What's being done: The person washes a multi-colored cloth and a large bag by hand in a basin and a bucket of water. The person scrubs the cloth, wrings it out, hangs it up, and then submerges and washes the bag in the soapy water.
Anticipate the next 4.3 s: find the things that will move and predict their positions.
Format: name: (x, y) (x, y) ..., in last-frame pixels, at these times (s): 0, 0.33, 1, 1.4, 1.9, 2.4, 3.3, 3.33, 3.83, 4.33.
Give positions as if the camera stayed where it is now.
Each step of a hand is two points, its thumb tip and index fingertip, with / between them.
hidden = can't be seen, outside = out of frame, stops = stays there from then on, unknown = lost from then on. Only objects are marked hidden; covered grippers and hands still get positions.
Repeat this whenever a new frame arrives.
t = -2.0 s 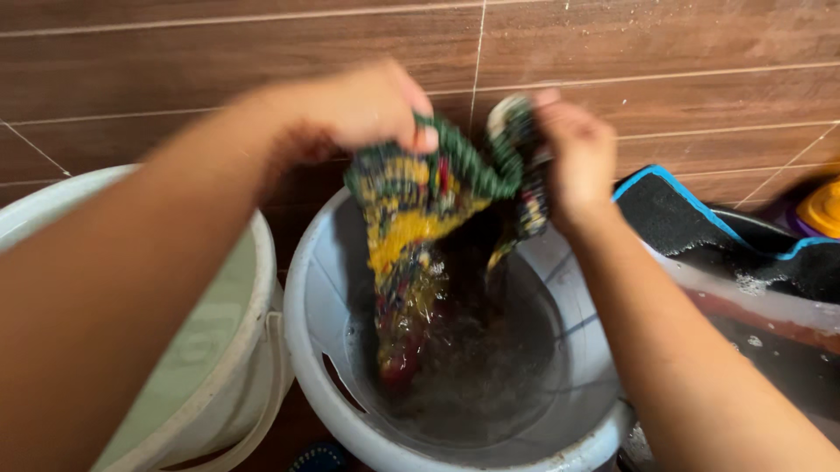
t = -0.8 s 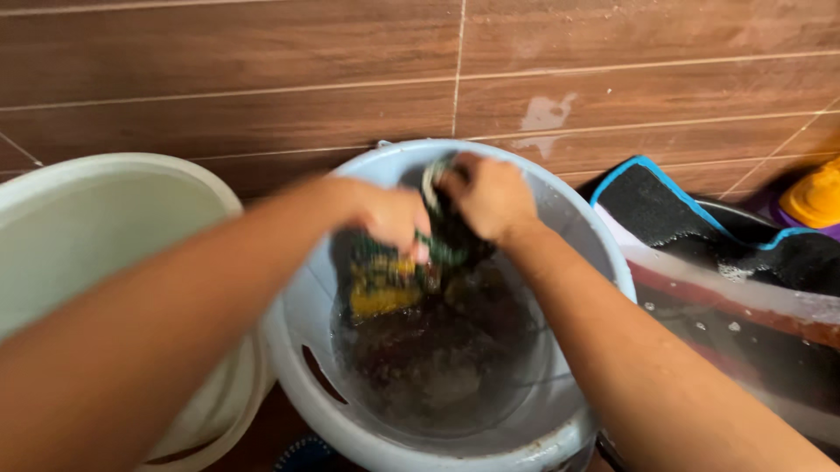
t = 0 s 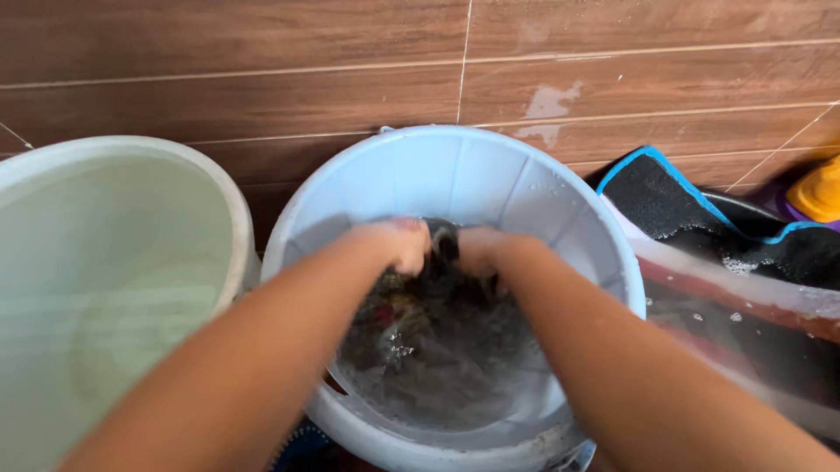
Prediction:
multi-colored knitted cloth: (427, 291) (441, 293) (428, 194) (438, 315) (433, 289) (442, 295) (431, 174) (431, 174) (433, 272) (442, 274)
left hand: (411, 273)/(420, 259) (416, 317)/(421, 299) (450, 86)/(434, 99) (431, 298)/(426, 287) (414, 275)/(424, 268) (445, 265)/(427, 268) (388, 18)/(384, 54) (392, 39)/(389, 69) (413, 272)/(406, 274) (423, 201)/(424, 202)
right hand: (454, 268)/(461, 268) (467, 281)/(468, 276) (570, 92)/(559, 84) (468, 314)/(471, 306) (447, 233)/(450, 234) (454, 293)/(457, 262) (530, 98)/(496, 79) (524, 99)/(496, 85) (467, 304)/(467, 291) (441, 245)/(421, 206)

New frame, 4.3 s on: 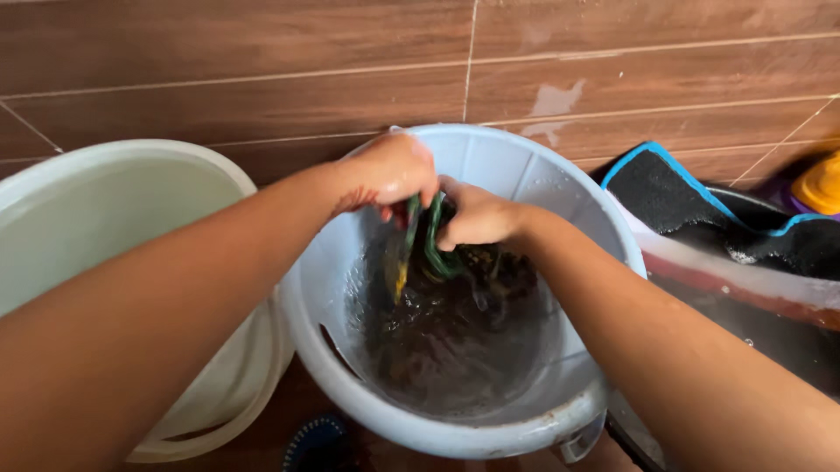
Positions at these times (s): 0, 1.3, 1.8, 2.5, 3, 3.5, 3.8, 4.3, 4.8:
multi-colored knitted cloth: (446, 269) (482, 152) (448, 287) (481, 201) (451, 290) (443, 305) (483, 251) (478, 265) (450, 327)
left hand: (428, 196)/(429, 197) (522, 149)/(506, 41) (426, 233)/(426, 189) (438, 171)/(424, 162) (428, 174)/(412, 109) (430, 187)/(425, 116) (444, 206)/(430, 99) (456, 250)/(437, 91) (463, 235)/(413, 74)
right hand: (445, 240)/(424, 201) outside (476, 312)/(458, 294) (535, 117)/(484, 121) (481, 267)/(450, 277) (477, 272)/(435, 278) (550, 207)/(508, 201) (523, 229)/(500, 222) (493, 328)/(458, 325)

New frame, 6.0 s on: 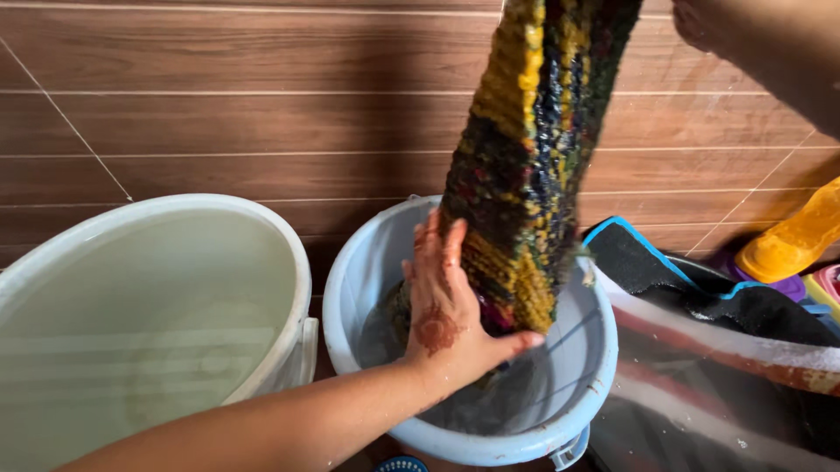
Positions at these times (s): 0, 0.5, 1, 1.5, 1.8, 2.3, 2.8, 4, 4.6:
multi-colored knitted cloth: (525, 164) (566, 166) (504, 138) (512, 123) (512, 126) (822, 173) (825, 225) outside outside
left hand: (542, 332)/(451, 212) (474, 215)/(428, 144) (489, 56)/outside (507, 66)/(516, 47) (534, 73)/(534, 52) (790, 75)/(781, 45) (829, 142)/(838, 110) outside outside
right hand: (683, 55)/outside (746, 157)/(719, 106) (606, 211)/(541, 205) (596, 93)/(510, 102) (657, 54)/(550, 58) outside/(805, 160) outside/(821, 270) outside outside

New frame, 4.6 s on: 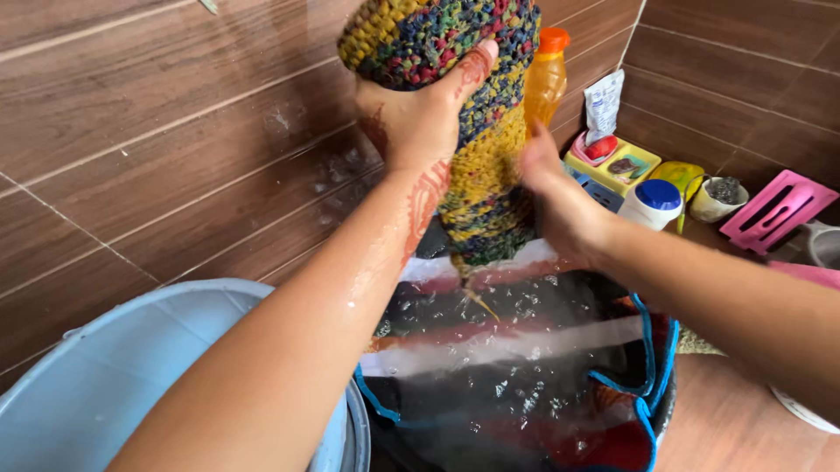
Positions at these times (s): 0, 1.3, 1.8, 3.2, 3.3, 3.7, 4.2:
multi-colored knitted cloth: (475, 111) (443, 202) (471, 218) (488, 39) (496, 85) (520, 117) (499, 79)
left hand: (488, 42)/(422, 36) (437, 147)/(455, 161) (490, 204)/(467, 169) outside outside (442, 50)/(453, 64) (408, 100)/(427, 117)
right hand: (526, 154)/(512, 117) (456, 314)/(411, 303) (478, 336)/(446, 337) (558, 20)/(495, 43) (562, 25)/(545, 29) outside outside

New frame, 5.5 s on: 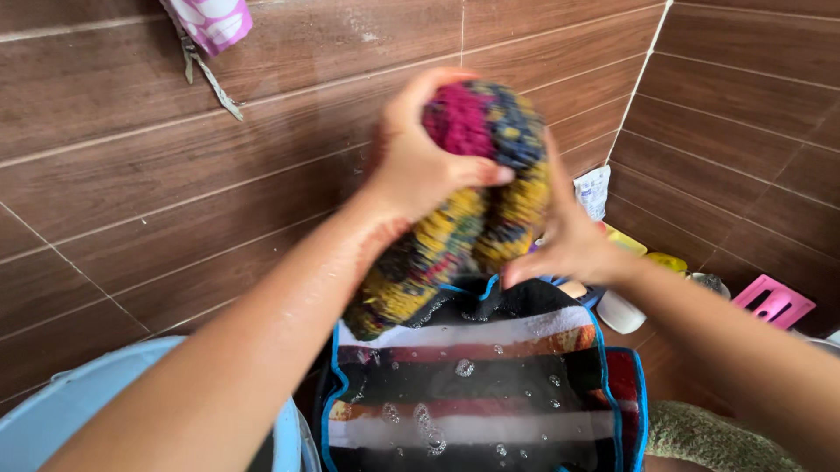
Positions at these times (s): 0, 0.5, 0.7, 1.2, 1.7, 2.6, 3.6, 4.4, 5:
multi-colored knitted cloth: (466, 184) (504, 185) (498, 201) (500, 167) (537, 153) (439, 193) (511, 247) (448, 159) (440, 136)
left hand: (505, 178)/(475, 86) (559, 189)/(489, 64) (496, 250)/(465, 94) (521, 166)/(477, 78) (544, 97)/(504, 49) (416, 156)/(478, 182) (516, 251)/(477, 210) (441, 143)/(406, 131) (370, 79)/(393, 65)
right hand: (508, 271)/(519, 158) (494, 228)/(482, 185) (503, 239)/(496, 174) (508, 214)/(495, 164) (560, 186)/(461, 215) (442, 307)/(449, 308) (428, 362)/(438, 354) (451, 298)/(430, 283) (547, 185)/(444, 220)

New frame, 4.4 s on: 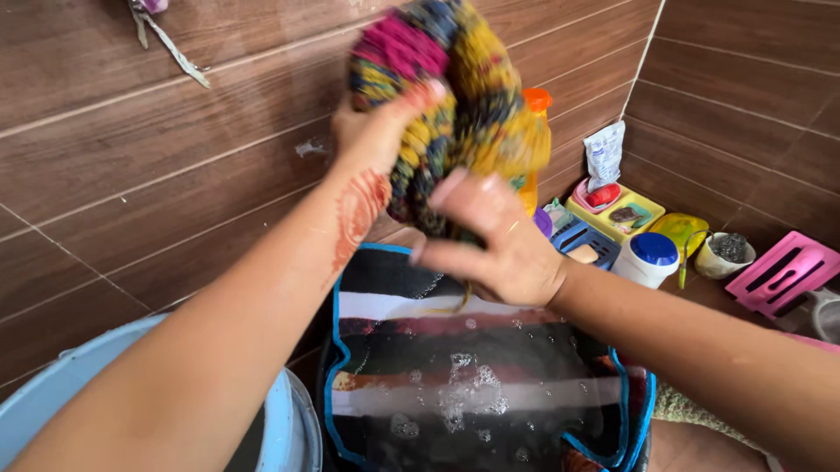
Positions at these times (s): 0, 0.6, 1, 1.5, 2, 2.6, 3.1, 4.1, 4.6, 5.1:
multi-colored knitted cloth: (446, 111) (435, 83) (470, 90) (384, 165) (464, 230) (485, 240) (481, 232) (427, 136) (452, 144) (463, 108)
left hand: (437, 92)/(400, 81) (353, 14)/(380, 0) (365, 30)/(441, 18) (402, 104)/(468, 111) (470, 229)/(466, 192) (473, 266)/(478, 192) (482, 236)/(463, 183) (449, 124)/(402, 74) (472, 120)/(428, 90) (451, 74)/(432, 59)
right hand: (448, 261)/(425, 244) (554, 135)/(443, 179) (586, 66)/(490, 59) (445, 218)/(391, 171) (429, 357)/(422, 338) (482, 320)/(474, 306) (490, 324)/(466, 313) (474, 113)/(413, 135) (488, 123)/(458, 132) (491, 169)/(450, 179)

